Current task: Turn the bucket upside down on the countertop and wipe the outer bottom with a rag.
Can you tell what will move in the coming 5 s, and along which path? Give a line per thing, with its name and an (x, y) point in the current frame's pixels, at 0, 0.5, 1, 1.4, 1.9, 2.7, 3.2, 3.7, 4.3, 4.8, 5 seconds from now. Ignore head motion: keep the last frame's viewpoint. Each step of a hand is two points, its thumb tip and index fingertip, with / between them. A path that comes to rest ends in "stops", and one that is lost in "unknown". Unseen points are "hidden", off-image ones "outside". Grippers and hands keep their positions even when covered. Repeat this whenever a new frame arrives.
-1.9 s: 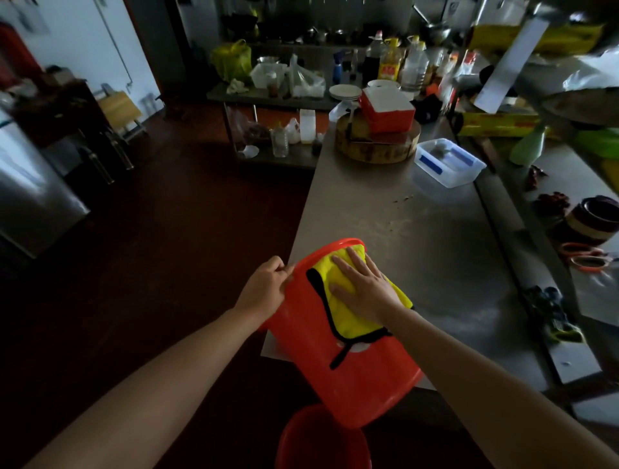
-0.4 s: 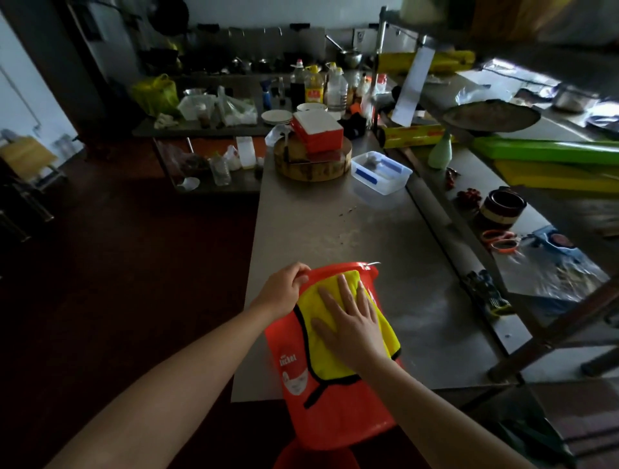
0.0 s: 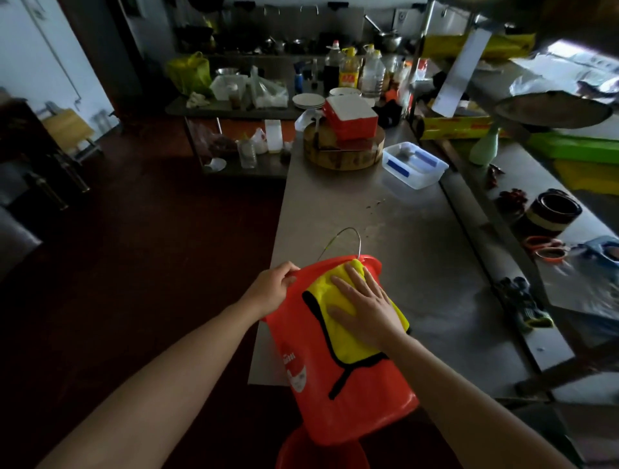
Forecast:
red plastic bucket with wire handle: (339, 348) (339, 348) (326, 348) (322, 349) (324, 348) (320, 350) (318, 352) (311, 358) (301, 365) (308, 361) (346, 350)
yellow rag with black trim: (352, 313) (368, 317) (343, 319) (359, 315) (353, 323) (353, 358) (340, 378) (348, 381) (346, 383) (347, 375) (375, 353)
left hand: (295, 277)/(299, 275) (322, 262)/(324, 254) (304, 269)/(305, 264) (299, 271)/(298, 268) (303, 267)/(302, 265) (304, 268)/(302, 267) (301, 270)/(299, 270) (279, 278)/(280, 279) (320, 272)/(318, 265) (338, 266)/(333, 265) (343, 260)/(342, 256)
right hand: (331, 308)/(335, 276) (353, 297)/(363, 274) (321, 318)/(323, 286) (341, 295)/(353, 277) (340, 313)/(347, 288) (336, 356)/(344, 321) (308, 380)/(315, 343) (325, 386)/(335, 346) (328, 382)/(336, 339) (333, 370)/(343, 333) (351, 346)/(362, 310)

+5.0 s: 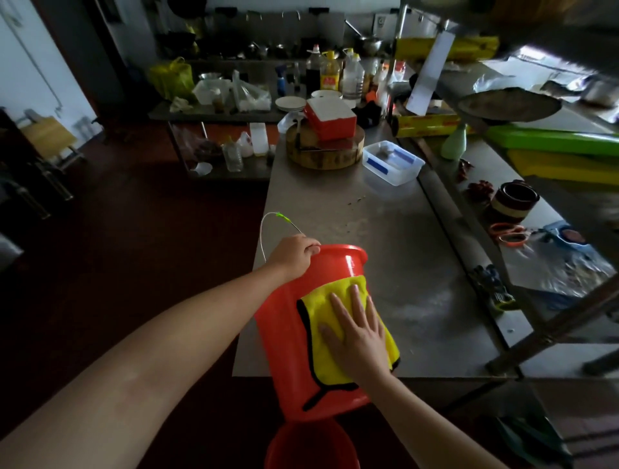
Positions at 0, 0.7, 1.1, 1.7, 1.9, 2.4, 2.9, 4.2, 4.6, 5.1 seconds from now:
red plastic bucket with wire handle: (319, 332) (316, 319) (310, 318) (309, 318) (300, 322) (304, 322) stops
yellow rag with black trim: (345, 332) (306, 311) (334, 282) (291, 305) (311, 290) (302, 309) (340, 287) (312, 344) (356, 329) (340, 353)
left hand: (316, 248)/(316, 246) (292, 243)/(295, 235) (287, 246)/(290, 238) (273, 253)/(279, 245) (267, 258)/(272, 249) (266, 259)/(272, 250) (269, 256)/(275, 249) stops
right hand: (322, 326)/(333, 294) (275, 318)/(278, 284) (320, 270)/(328, 251) (264, 319)/(259, 289) (295, 289)/(297, 261) (273, 322)/(273, 290) (327, 273)/(339, 262) (291, 362)/(289, 327) (347, 323)/(359, 300) (328, 361)/(333, 326)

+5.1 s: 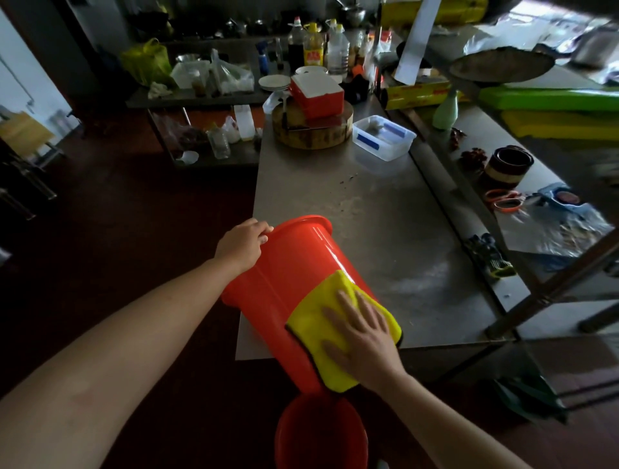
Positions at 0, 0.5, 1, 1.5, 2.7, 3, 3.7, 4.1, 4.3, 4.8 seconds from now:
red plastic bucket with wire handle: (305, 300) (301, 302) (292, 309) (291, 307) (298, 312) (314, 301) (311, 304) (313, 305) (309, 308) (303, 311)
yellow rag with black trim: (341, 329) (334, 310) (279, 280) (323, 327) (320, 324) (325, 284) (309, 273) (344, 267) (345, 268) (290, 292)
left hand: (264, 233)/(269, 229) (256, 243)/(260, 236) (233, 260)/(237, 254) (245, 252)/(251, 244) (290, 228)/(280, 242) (288, 231)/(293, 228) (281, 234)/(285, 228) (279, 237)/(283, 232) (266, 243)/(270, 239) (255, 250)/(258, 248)
right hand: (330, 337)/(333, 303) (310, 323)/(312, 288) (251, 295)/(251, 260) (296, 345)/(299, 306) (293, 333)/(297, 295) (301, 286)/(307, 251) (286, 279)/(291, 245) (332, 260)/(338, 239) (337, 259)/(345, 245) (269, 304)/(268, 270)

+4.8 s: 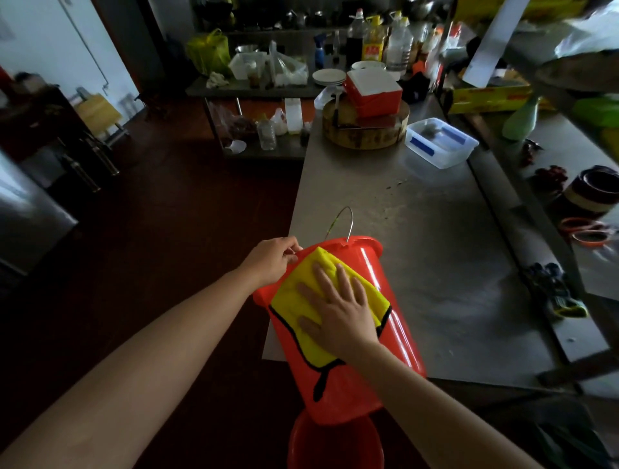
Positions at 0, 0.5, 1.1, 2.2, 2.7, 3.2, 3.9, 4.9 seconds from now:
red plastic bucket with wire handle: (339, 329) (336, 329) (342, 326) (353, 327) (352, 329) (346, 329) (341, 329) (346, 329)
yellow rag with black trim: (327, 307) (370, 297) (392, 303) (391, 353) (354, 300) (381, 356) (349, 294) (364, 289)
left hand: (296, 257)/(298, 255) (295, 258)/(298, 255) (296, 256)/(297, 248) (311, 248)/(312, 242) (318, 248)/(319, 243) (311, 251)/(312, 244) (293, 260)/(297, 252) (314, 247)/(313, 246)
right hand: (305, 316)/(307, 279) (347, 292)/(362, 266) (382, 295)/(393, 274) (359, 366)/(372, 324) (321, 300)/(336, 265) (350, 364)/(367, 323) (319, 295)/(336, 261) (337, 285)/(354, 253)

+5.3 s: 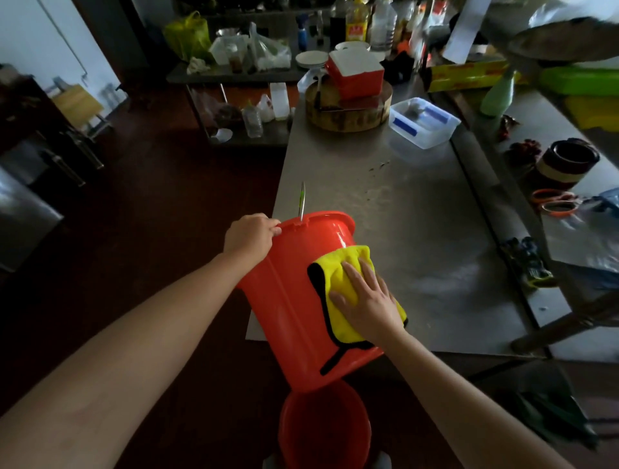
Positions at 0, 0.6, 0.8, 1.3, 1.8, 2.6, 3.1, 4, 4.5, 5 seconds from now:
red plastic bucket with wire handle: (316, 300) (312, 307) (310, 304) (305, 313) (297, 316) (308, 301) (313, 266) (323, 254) (329, 292) (331, 293)
yellow rag with black trim: (354, 295) (336, 279) (330, 262) (352, 342) (351, 344) (363, 317) (318, 212) (331, 199) (338, 239) (348, 237)
left hand: (277, 227)/(277, 222) (269, 233)/(270, 225) (266, 234)/(266, 226) (264, 238)/(263, 228) (298, 348)/(288, 307) (318, 371)/(291, 301) (291, 257)/(270, 228) (286, 222)/(284, 222) (291, 264)/(276, 252) (313, 311)/(288, 260)
right hand: (331, 293)/(345, 262) (311, 275)/(328, 245) (307, 256)/(321, 226) (337, 342)/(351, 301) (334, 343)/(349, 301) (349, 314)/(351, 276) (289, 209)/(294, 177) (315, 206)/(318, 193) (303, 231)/(314, 213) (311, 239)/(319, 219)

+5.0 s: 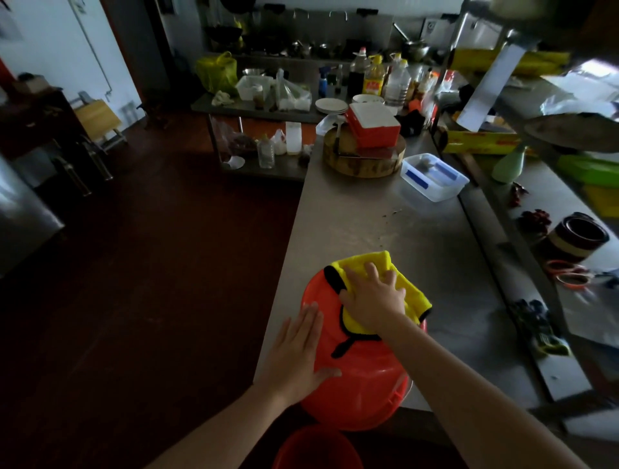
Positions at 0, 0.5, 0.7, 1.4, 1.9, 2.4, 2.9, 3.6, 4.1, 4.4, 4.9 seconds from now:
yellow rag with black trim: (377, 293) (368, 311) (383, 309) (379, 312) (364, 321) (395, 327) (390, 335) (383, 348) (366, 360) (394, 360) (370, 368)
left hand: (342, 368)/(318, 310) (341, 370)/(315, 315) (340, 370)/(315, 314) (340, 370)/(316, 314) (344, 370)/(318, 313) (344, 372)/(318, 316) (343, 373)/(319, 315) (343, 371)/(318, 316) (330, 359)/(317, 318) (344, 370)/(320, 313) (334, 357)/(320, 318)
right hand: (341, 291)/(349, 270) (321, 294)/(333, 269) (342, 291)/(355, 267) (336, 293)/(346, 269) (322, 303)/(329, 278) (353, 309)/(369, 283) (356, 317)/(366, 290) (350, 328)/(359, 301) (328, 343)/(336, 314) (374, 346)/(379, 318) (341, 353)/(344, 324)

